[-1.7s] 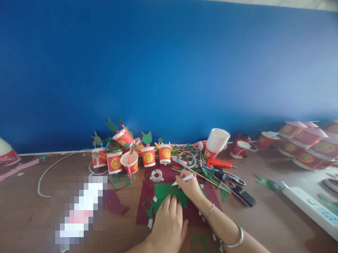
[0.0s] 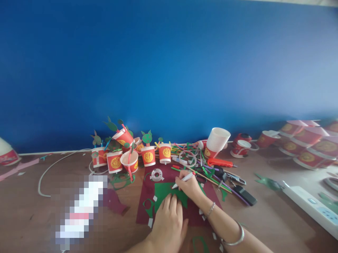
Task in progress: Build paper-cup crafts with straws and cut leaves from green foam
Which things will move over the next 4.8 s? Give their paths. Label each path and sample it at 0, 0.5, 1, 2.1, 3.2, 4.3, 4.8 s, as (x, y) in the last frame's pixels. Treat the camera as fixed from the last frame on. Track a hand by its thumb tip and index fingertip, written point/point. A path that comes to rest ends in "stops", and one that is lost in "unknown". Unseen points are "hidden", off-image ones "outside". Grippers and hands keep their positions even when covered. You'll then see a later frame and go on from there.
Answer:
white pen with red clip: (184, 180) (195, 173) (187, 177) (197, 173) (180, 181) stops
green foam sheet: (174, 191) (177, 191) (179, 189) (185, 190) (183, 192) stops
left hand: (183, 217)/(180, 202) (187, 218)/(182, 200) (191, 222)/(184, 198) stops
right hand: (176, 179)/(181, 182) (186, 166)/(191, 176) (178, 171)/(185, 179) (192, 163)/(193, 174) (172, 179)/(176, 184) (173, 178)/(178, 183) (174, 179)/(179, 183)

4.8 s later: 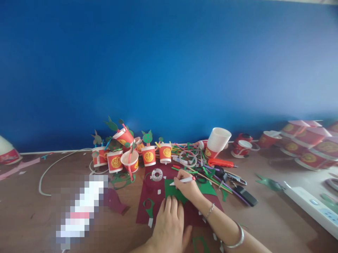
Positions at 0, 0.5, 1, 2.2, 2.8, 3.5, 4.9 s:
white pen with red clip: (182, 181) (183, 181) (182, 182) (188, 177) (186, 178) stops
right hand: (175, 179)/(179, 183) (176, 180)/(179, 183) (175, 181)/(178, 184) (181, 172)/(185, 179) (177, 176)/(182, 181) (176, 175)/(181, 181) (179, 177)/(183, 181)

